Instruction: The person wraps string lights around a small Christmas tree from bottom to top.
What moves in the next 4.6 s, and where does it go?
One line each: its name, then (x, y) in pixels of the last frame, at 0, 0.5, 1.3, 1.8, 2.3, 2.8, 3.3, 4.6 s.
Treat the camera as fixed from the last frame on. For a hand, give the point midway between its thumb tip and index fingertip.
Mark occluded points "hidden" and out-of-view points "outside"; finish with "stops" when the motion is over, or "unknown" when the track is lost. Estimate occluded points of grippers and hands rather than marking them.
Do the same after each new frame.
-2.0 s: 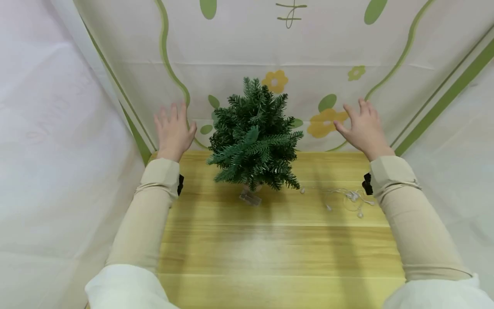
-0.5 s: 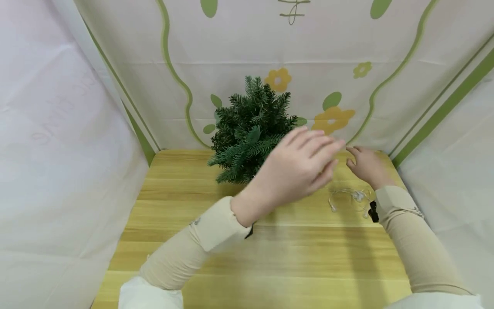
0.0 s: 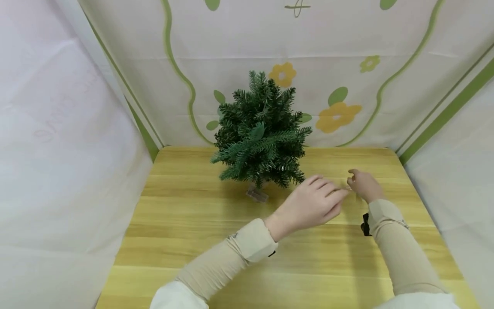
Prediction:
string lights with clear bulbs: (365, 197) (365, 197) (345, 190) (335, 196) (331, 203) (326, 205) (333, 208) (323, 204)
left hand: (347, 197) (326, 209) (315, 206) (316, 209) (316, 216) (315, 208) (316, 206) (318, 203)
right hand: (351, 175) (350, 185) (354, 190) (344, 194) (338, 202) (329, 200) (323, 201) (326, 203)

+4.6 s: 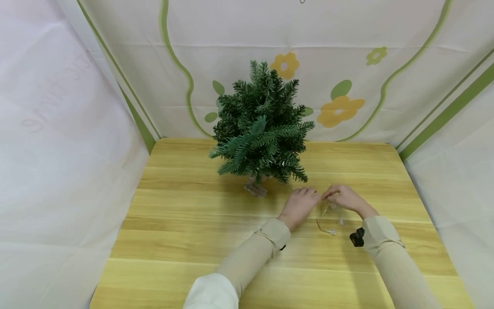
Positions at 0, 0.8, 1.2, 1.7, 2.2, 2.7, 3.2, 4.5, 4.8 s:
string lights with clear bulbs: (330, 207) (336, 202) (340, 203) (342, 205) (345, 192) (351, 189) (347, 189) (338, 191) (337, 191)
left hand: (318, 200) (323, 195) (320, 192) (315, 192) (313, 197) (319, 198) (325, 184) (323, 181) (320, 179)
right hand: (326, 199) (333, 184) (340, 185) (353, 187) (360, 180) (354, 175) (348, 175) (343, 186) (345, 188)

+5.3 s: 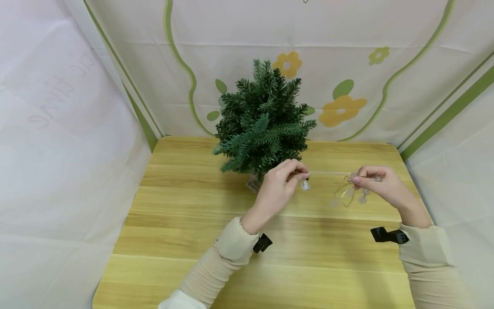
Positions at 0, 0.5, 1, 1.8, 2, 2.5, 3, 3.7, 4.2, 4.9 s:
string lights with clear bulbs: (346, 182) (353, 177) (358, 168) (340, 185) (336, 172) (342, 163) (341, 155) (347, 135) (336, 147) (327, 130)
left hand: (310, 176) (307, 175) (308, 177) (324, 165) (324, 170) (311, 165) (311, 163) (325, 156) (312, 147) (293, 135)
right hand: (359, 186) (375, 174) (375, 157) (345, 174) (353, 174) (399, 166) (397, 159) (381, 134) (380, 157) (401, 145)

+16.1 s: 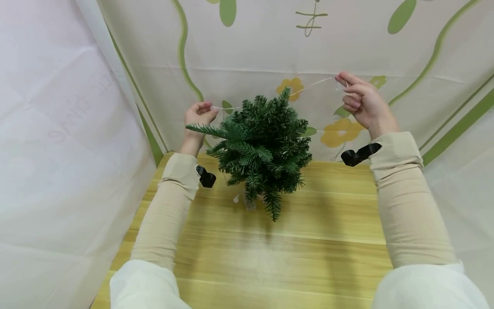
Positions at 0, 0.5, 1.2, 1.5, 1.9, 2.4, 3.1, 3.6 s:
string lights with clear bulbs: (303, 88) (308, 95) (310, 98) (308, 101) (310, 104) (329, 122) (337, 115) (346, 109)
left hand: (214, 105) (218, 106) (217, 110) (213, 111) (207, 106) (202, 96) (191, 141) (196, 163)
right hand: (344, 78) (354, 83) (366, 85) (363, 90) (358, 101) (353, 121) (369, 117) (376, 106)

